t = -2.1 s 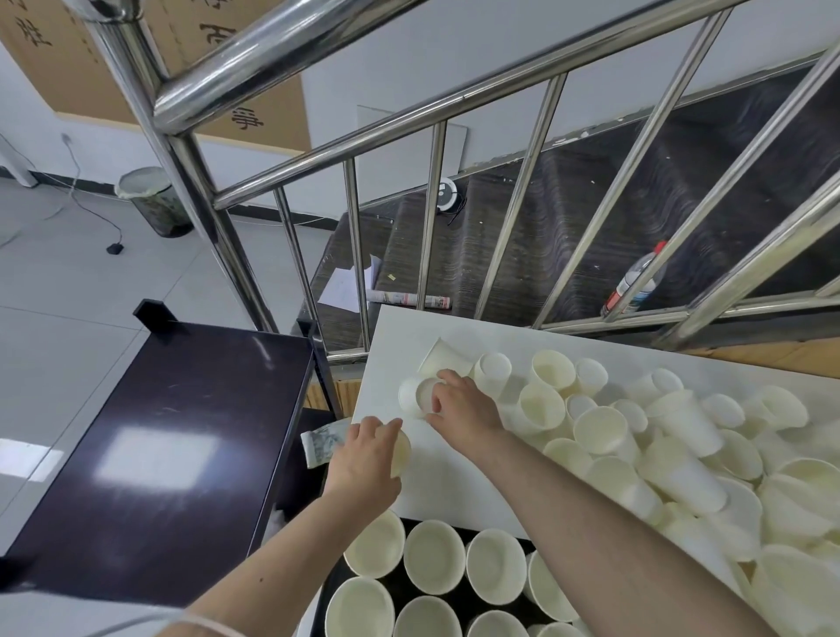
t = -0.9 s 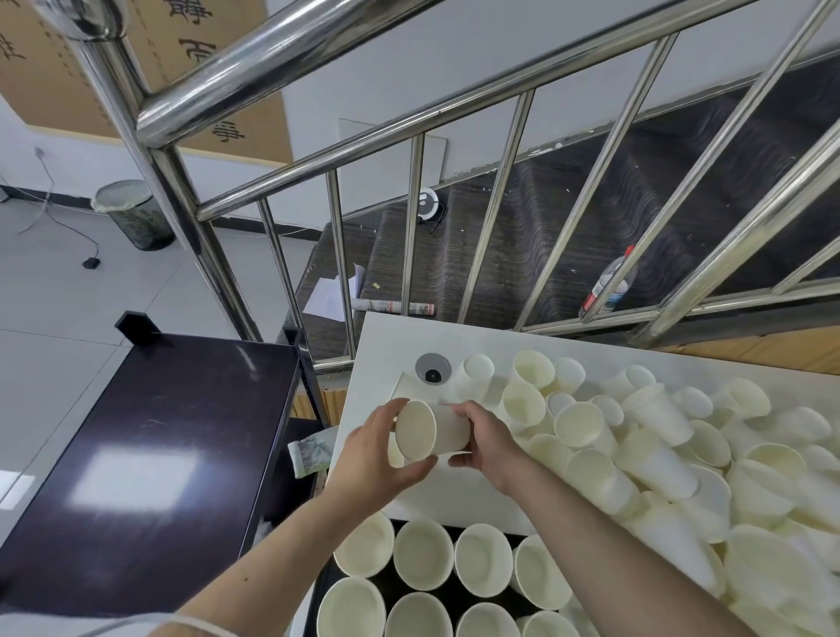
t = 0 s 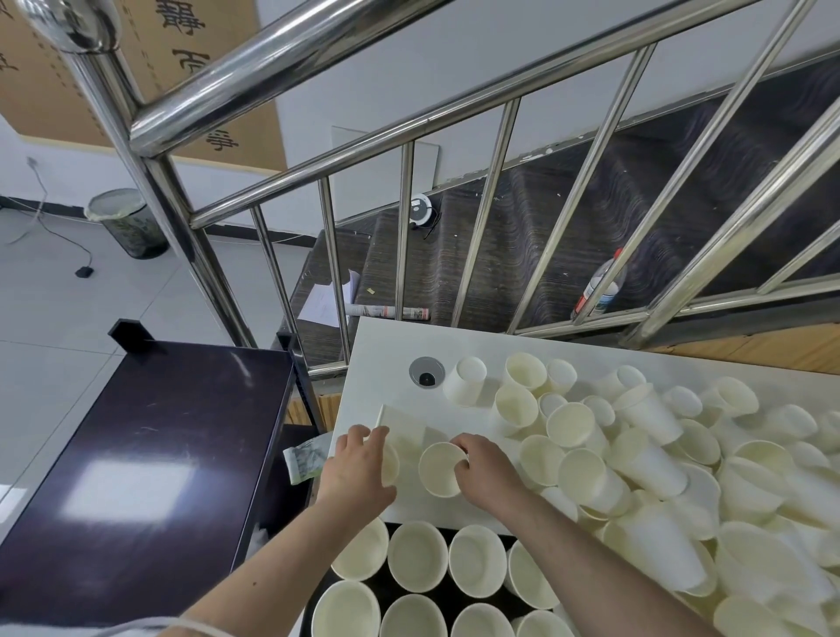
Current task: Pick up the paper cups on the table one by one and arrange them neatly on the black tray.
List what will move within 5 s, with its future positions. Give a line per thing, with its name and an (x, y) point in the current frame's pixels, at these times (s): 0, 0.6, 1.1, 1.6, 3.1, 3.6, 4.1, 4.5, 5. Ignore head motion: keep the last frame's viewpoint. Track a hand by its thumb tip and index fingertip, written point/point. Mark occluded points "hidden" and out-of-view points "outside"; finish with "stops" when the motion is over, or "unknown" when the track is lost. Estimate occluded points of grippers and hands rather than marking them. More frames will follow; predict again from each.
white paper cup: (385, 465) (371, 464) (362, 519) (364, 549) stops
white paper cup: (442, 470) (444, 464) (432, 534) (413, 555) stops
white paper cup: (400, 431) (400, 431) (400, 431) (400, 431) (391, 487) (398, 459) (397, 449) (392, 455) (392, 455)
white paper cup: (466, 380) (466, 380) (466, 380) (466, 380) (466, 380) (466, 380) (466, 380) (458, 382) (451, 397)
left hand: (395, 482)/(387, 422) (390, 474)/(373, 413) (387, 533)/(368, 452) (382, 571)/(378, 491) (372, 484)/(362, 448) (399, 466)/(369, 422) (408, 468)/(395, 407) (388, 473)/(396, 415) (391, 475)/(394, 412)
right hand: (464, 465)/(447, 450) (439, 485)/(438, 430) (418, 560)/(409, 477) (404, 588)/(400, 505) (404, 503)/(395, 455) (404, 492)/(406, 441) (438, 468)/(431, 419) (481, 394)/(465, 358) (463, 391)/(454, 367)

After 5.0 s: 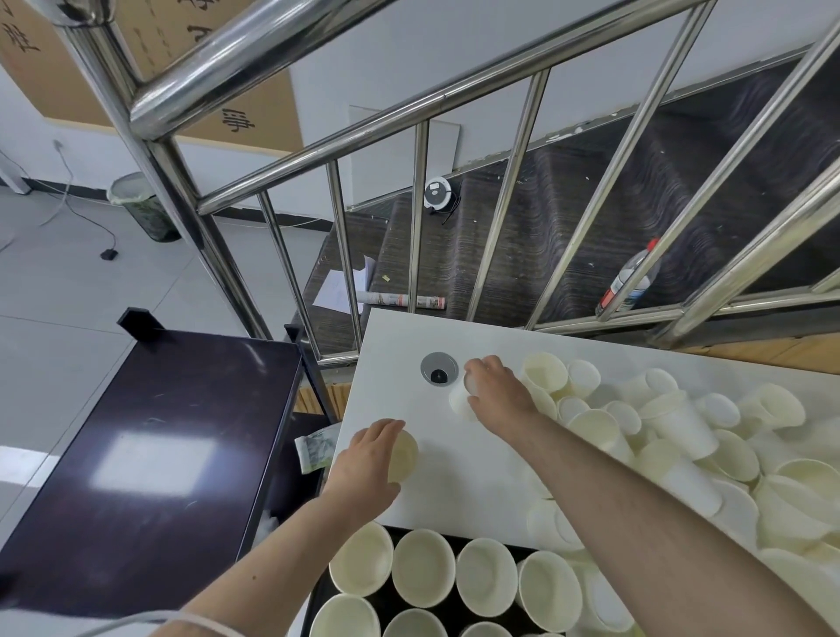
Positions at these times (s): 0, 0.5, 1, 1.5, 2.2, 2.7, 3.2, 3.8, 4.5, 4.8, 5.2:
white paper cup: (400, 456) (405, 445) (404, 456) (404, 464) (428, 482) (496, 572) (504, 597) (503, 589) (492, 587) stops
white paper cup: (463, 397) (436, 411) (433, 440) (468, 456) (494, 468) (574, 560) (560, 588) (544, 590) (552, 592) stops
white paper cup: (600, 433) (600, 433) (600, 433) (600, 433) (600, 433) (600, 433) (600, 433) (600, 433) (600, 433) (594, 434) (586, 424)
left hand: (398, 479)/(402, 413) (441, 439)/(406, 375) (443, 465)/(435, 400) (415, 473)/(413, 410) (436, 484)/(434, 419) (508, 565)/(510, 476) (504, 598)/(517, 516) (505, 605)/(506, 532) (507, 534)/(505, 479) (498, 530)/(496, 477) (506, 522)/(497, 459)
right hand: (476, 392)/(468, 366) (464, 393)/(452, 398) (442, 423)/(440, 412) (493, 452)/(475, 442) (481, 484)/(488, 423) (561, 582)/(557, 497) (546, 608)/(547, 521) (532, 612)/(531, 531) (609, 449)/(620, 429) (607, 425)/(616, 412) (613, 419)/(601, 399)

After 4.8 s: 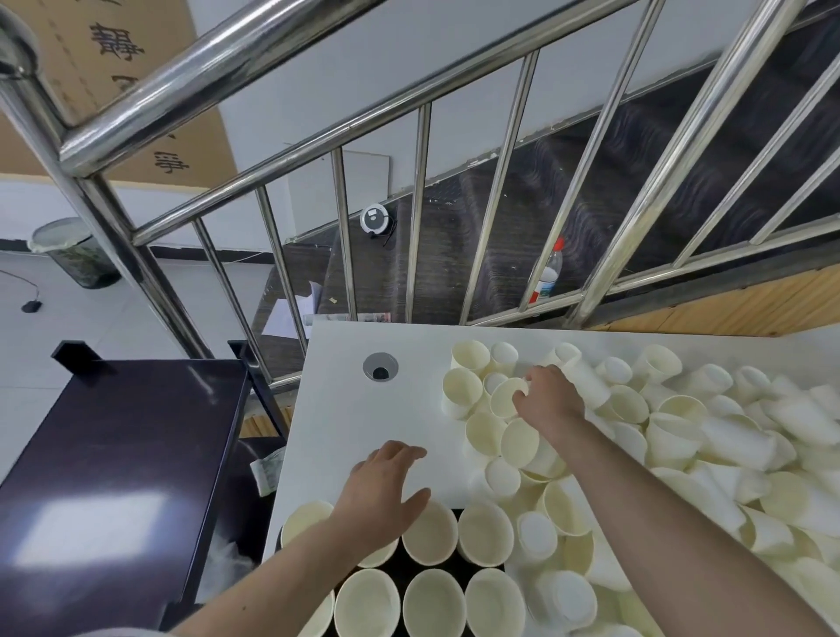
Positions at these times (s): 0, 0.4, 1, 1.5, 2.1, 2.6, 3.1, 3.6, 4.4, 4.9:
white paper cup: (511, 398) (499, 387) (446, 447) (428, 457) (379, 474) (303, 585) (302, 609) stops
white paper cup: (528, 447) (528, 447) (528, 447) (521, 447) (452, 459) (363, 600) (359, 618) (360, 619) (377, 616) (377, 616)
left hand: (430, 483)/(427, 441) (436, 474)/(426, 425) (457, 474)/(436, 395) (439, 480)/(424, 405) (395, 498)/(378, 420) (330, 615)/(313, 520) outside/(322, 543) outside/(327, 553) (343, 582)/(346, 527) (465, 572)/(461, 526)
right hand: (520, 388)/(528, 377) (520, 380)/(511, 365) (461, 438)/(450, 409) (517, 479)/(508, 425) (450, 489)/(440, 414) (356, 635)/(334, 544) outside/(330, 565) outside/(338, 567) (382, 597)/(377, 529) (526, 544)/(529, 483)

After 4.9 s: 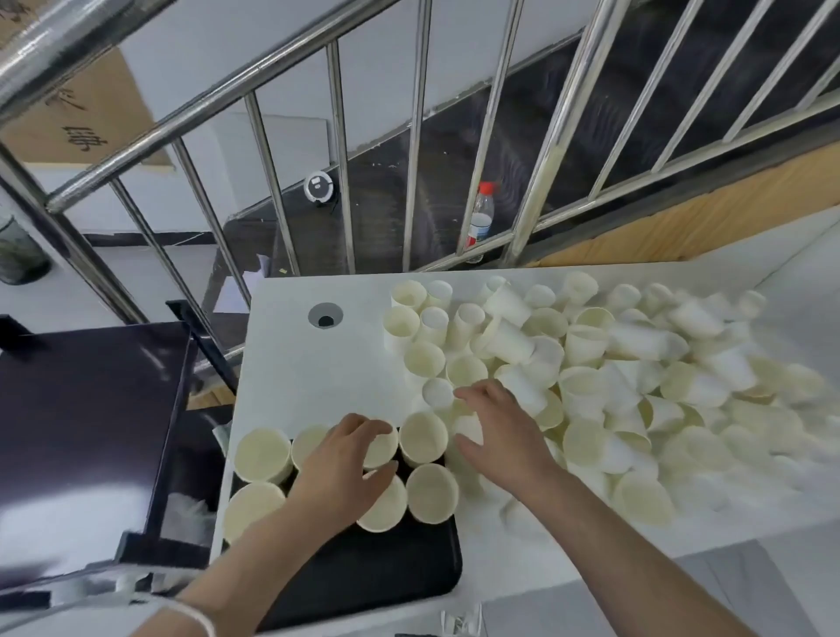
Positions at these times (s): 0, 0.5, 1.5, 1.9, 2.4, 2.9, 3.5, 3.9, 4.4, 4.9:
white paper cup: (521, 390) (506, 389) (455, 391) (421, 396) (419, 395) (398, 402) (379, 430) (384, 435) (386, 434) (391, 444)
white paper cup: (507, 341) (507, 341) (507, 341) (496, 339) (492, 339) (466, 357) (424, 427) (423, 433) stops
left hand: (398, 457)/(394, 423) (467, 443)/(456, 414) (481, 395)/(443, 356) (443, 405)/(409, 356) (440, 404)/(408, 355) (408, 418)/(392, 359) (390, 446)/(372, 388) (392, 451)/(379, 398) (391, 442)/(380, 397) (417, 384)/(405, 350)
right hand: (450, 430)/(452, 383) (505, 399)/(510, 350) (479, 419)/(472, 343) (495, 358)/(500, 307) (502, 354)/(498, 308) (468, 381)/(463, 323) (425, 447)/(413, 389) (426, 454)/(410, 392) (425, 440)/(414, 386) (491, 321)/(500, 277)

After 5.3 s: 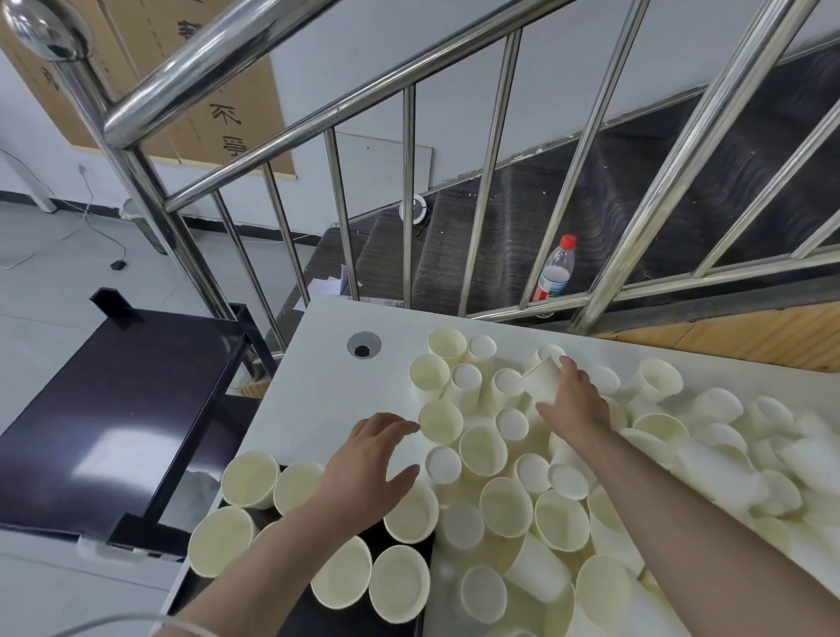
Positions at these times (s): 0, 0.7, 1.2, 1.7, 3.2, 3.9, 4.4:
white paper cup: (545, 381) (445, 452) (419, 464) (410, 467) (369, 489) (341, 545) (350, 555)
white paper cup: (578, 464) (578, 464) (568, 450) (563, 455) (452, 480) (398, 586) (392, 595)
left hand: (416, 463)/(417, 420) (464, 474)/(440, 402) (437, 484)/(419, 415) (428, 487)/(411, 425) (376, 521)/(383, 443) (348, 596)/(359, 505) (354, 611)/(369, 514)
right hand: (537, 404)/(562, 361) (443, 488)/(454, 425) (542, 473)/(567, 409) (550, 469)/(568, 406) (448, 499)/(453, 461) (397, 607)/(370, 526) (391, 627)/(371, 529)

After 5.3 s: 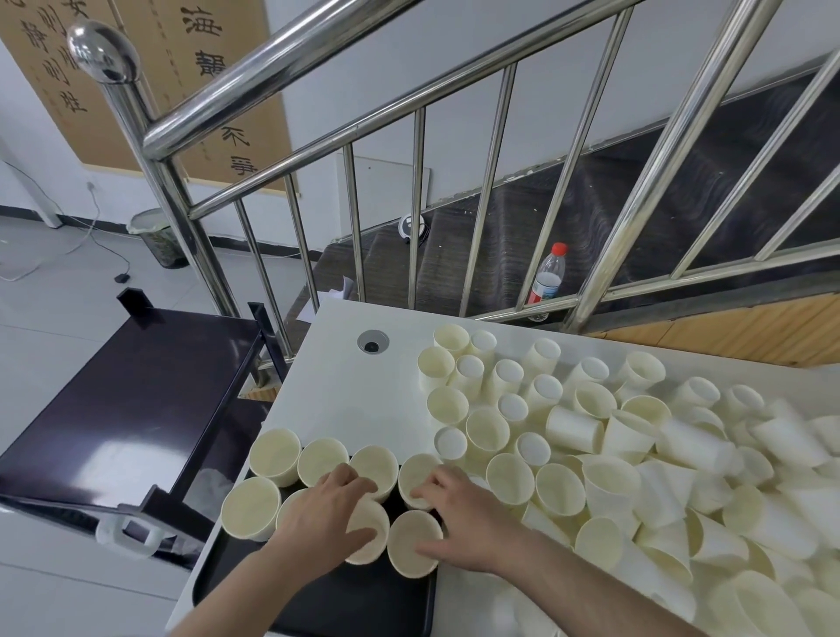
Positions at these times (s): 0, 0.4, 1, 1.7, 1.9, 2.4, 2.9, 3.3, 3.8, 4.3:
white paper cup: (446, 406) (446, 406) (444, 404) (409, 403) (397, 402) (373, 395) (372, 398) (350, 396) (290, 407) (274, 423)
white paper cup: (436, 366) (436, 366) (436, 366) (436, 366) (436, 366) (433, 365) (430, 401) (425, 401) (367, 407) (325, 443)
left hand: (376, 526)/(380, 479) (399, 455)/(398, 416) (406, 432)/(404, 398) (417, 426)/(397, 371) (405, 427)/(387, 371) (382, 415)/(364, 364) (379, 419)/(360, 367) (364, 419)/(343, 370) (310, 426)/(281, 375) (290, 442)/(265, 392)
right hand: (414, 539)/(409, 484) (447, 435)/(454, 402) (432, 414)/(452, 392) (402, 418)/(408, 369) (405, 402)/(407, 369) (445, 378)/(441, 372) (430, 416)/(441, 402) (421, 412)/(421, 388) (355, 422)/(359, 365) (316, 461)/(312, 401)

